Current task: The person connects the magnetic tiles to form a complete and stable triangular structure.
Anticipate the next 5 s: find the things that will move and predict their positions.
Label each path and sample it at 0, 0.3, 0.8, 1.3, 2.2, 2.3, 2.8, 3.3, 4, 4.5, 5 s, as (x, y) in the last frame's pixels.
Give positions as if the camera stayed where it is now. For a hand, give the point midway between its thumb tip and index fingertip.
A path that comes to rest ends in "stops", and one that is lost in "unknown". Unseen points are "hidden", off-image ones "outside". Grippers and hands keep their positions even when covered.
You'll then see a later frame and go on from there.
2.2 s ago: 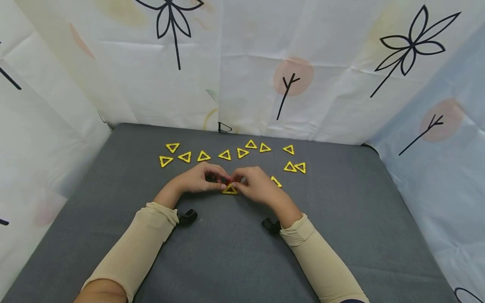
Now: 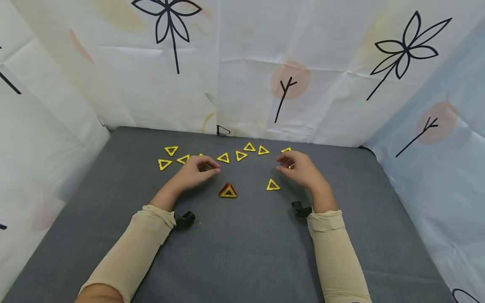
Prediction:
left hand: (218, 172) (210, 162) (200, 157) (201, 158) (205, 159) (205, 159) (207, 162) (207, 162) (243, 171) (268, 183) (272, 187)
right hand: (276, 166) (284, 163) (286, 165) (287, 167) (283, 174) (283, 175) (283, 175) (283, 175) (283, 175) (280, 174) (280, 173)

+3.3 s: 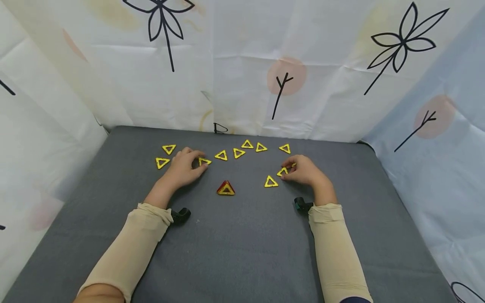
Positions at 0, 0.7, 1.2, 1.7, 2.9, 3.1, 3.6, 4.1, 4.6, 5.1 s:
yellow triangular magnetic tile: (283, 173) (282, 172) (281, 170) (282, 169) (279, 171) (277, 171) (271, 176) stops
left hand: (204, 161) (240, 169) (265, 181) stops
right hand: (281, 172) (281, 172) (278, 171) (277, 170) (276, 170) (274, 171) (270, 178) stops

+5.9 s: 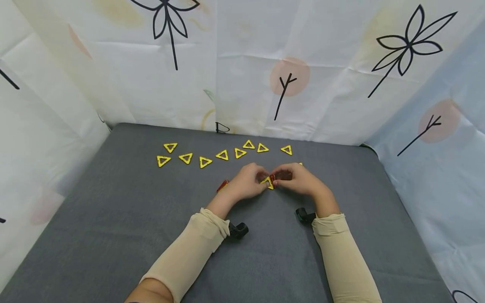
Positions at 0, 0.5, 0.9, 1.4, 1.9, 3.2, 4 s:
left hand: (268, 181) (263, 172) (255, 164) (228, 154) (207, 156) (205, 161) (206, 160)

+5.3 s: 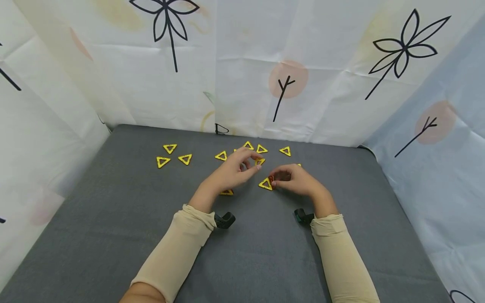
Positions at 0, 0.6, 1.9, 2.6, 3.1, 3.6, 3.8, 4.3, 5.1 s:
yellow triangular magnetic tile: (259, 162) (263, 174) (266, 179) stops
left hand: (260, 164) (266, 175) (265, 177) (266, 179) stops

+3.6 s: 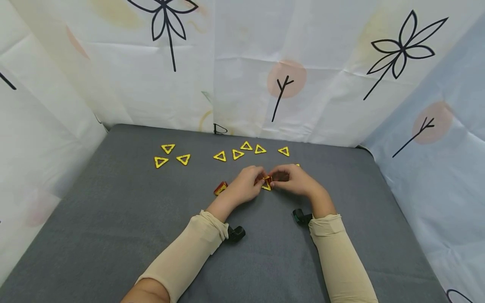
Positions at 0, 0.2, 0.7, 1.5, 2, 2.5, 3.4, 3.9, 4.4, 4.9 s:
yellow triangular magnetic tile: (221, 157) (221, 157) (221, 157) (221, 157) (221, 157) (221, 157) (220, 156) (221, 157) (225, 154) (257, 167)
left hand: (265, 180) (265, 180) (265, 181) (264, 181) (259, 170) (232, 154) (218, 154) (219, 158) (224, 156) (255, 169)

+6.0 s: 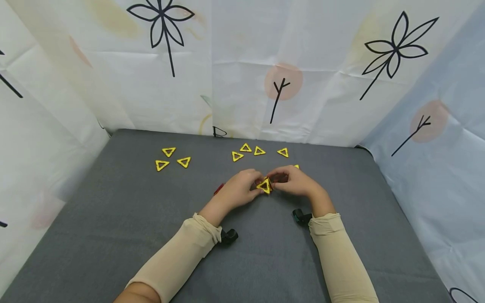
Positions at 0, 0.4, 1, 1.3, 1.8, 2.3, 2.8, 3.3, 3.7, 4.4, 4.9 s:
left hand: (264, 188) (262, 188) (261, 189) (261, 189) (259, 189) (256, 188) (257, 192) (258, 190) (256, 184) (233, 153) (236, 155)
right hand: (268, 182) (267, 184) (267, 184) (267, 184) (265, 185) (264, 186) (264, 188) (267, 185) (281, 168) (297, 164) (295, 169)

